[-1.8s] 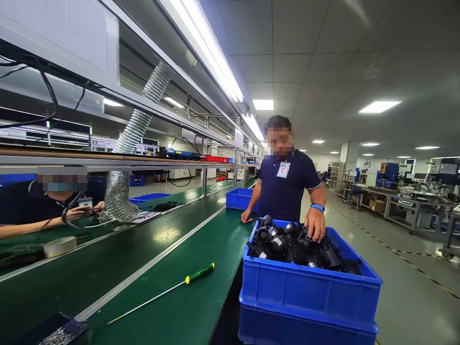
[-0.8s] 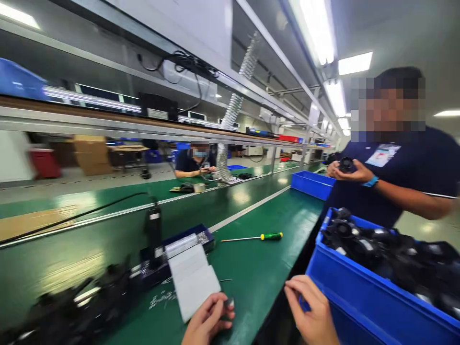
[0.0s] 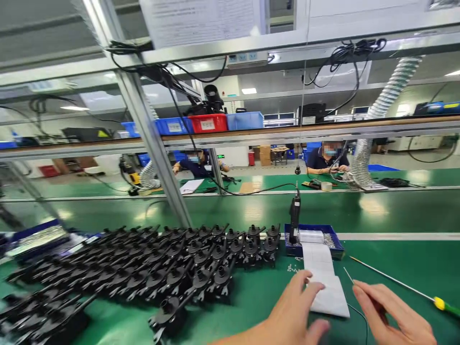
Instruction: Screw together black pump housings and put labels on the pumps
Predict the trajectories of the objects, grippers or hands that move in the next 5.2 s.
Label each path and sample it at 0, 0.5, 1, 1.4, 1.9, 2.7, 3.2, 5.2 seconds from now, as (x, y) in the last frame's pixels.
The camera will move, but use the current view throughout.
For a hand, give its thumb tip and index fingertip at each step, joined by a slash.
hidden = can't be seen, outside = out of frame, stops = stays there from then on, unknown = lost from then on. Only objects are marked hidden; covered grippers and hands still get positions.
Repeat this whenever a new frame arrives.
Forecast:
black pump housing: (219, 282) (228, 281) (295, 296) (291, 282) (292, 282) (293, 284) (292, 284) (301, 307)
small silver label: (349, 275) (322, 257) (314, 255) (305, 283) (295, 291) (297, 289) (295, 292) hidden
left hand: (324, 332)/(322, 285) (229, 288)/(231, 264) (298, 319)/(300, 276) (288, 287)/(290, 268) (289, 287)/(294, 271) (288, 284)/(295, 271) (288, 284)/(293, 271) (299, 315)/(307, 304)
right hand: (356, 295)/(354, 291) (330, 266)/(321, 263) (321, 273)/(314, 261) (312, 276)/(312, 292) (300, 278)/(303, 297) (300, 277)/(305, 295) (298, 279)/(303, 298) (335, 310)/(324, 290)

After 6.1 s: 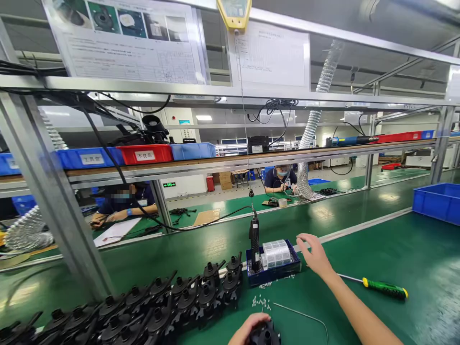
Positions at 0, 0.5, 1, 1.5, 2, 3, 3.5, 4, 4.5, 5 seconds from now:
black pump housing: (267, 339) (269, 337) (271, 329) (272, 322) (262, 310) (262, 310) (262, 315) (265, 317) stops
black electric screwdriver: (254, 239) (254, 239) (254, 239) (254, 239) (254, 239) (260, 250) (252, 262) (251, 264) (247, 269) (248, 269)
right hand: (296, 241)/(296, 240) outside/(255, 326) outside/(268, 323) (275, 338)/(266, 314) (268, 321)/(265, 294) (247, 240)/(255, 238) (240, 250)/(247, 250) (240, 255)/(246, 253) (235, 260)/(240, 259) (236, 256)/(241, 258)

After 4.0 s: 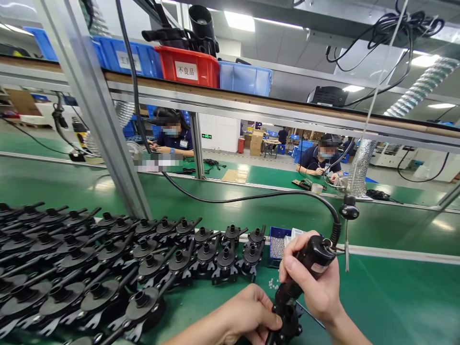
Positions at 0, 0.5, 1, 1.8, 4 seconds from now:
black electric screwdriver: (302, 273) (296, 278) (295, 276) (292, 276) hidden
left hand: (288, 329)/(274, 323) (292, 333)/(276, 330) (291, 333)/(277, 331) (289, 335)/(277, 325) (207, 44)/(200, 24)
right hand: (290, 255)/(296, 253) (280, 257)/(286, 259) (280, 250)/(286, 255) (274, 252)/(283, 246) unknown

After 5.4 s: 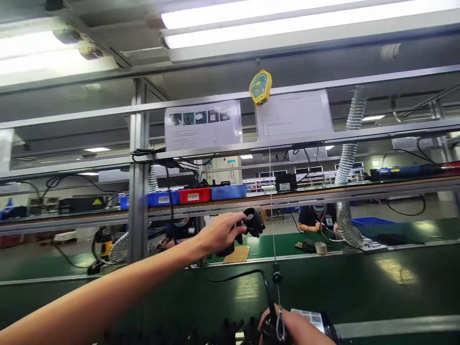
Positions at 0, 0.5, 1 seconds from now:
black pump assembly with tube: (244, 228) (382, 309) outside
left hand: (242, 229)/(247, 223) (370, 310)/(373, 302) outside

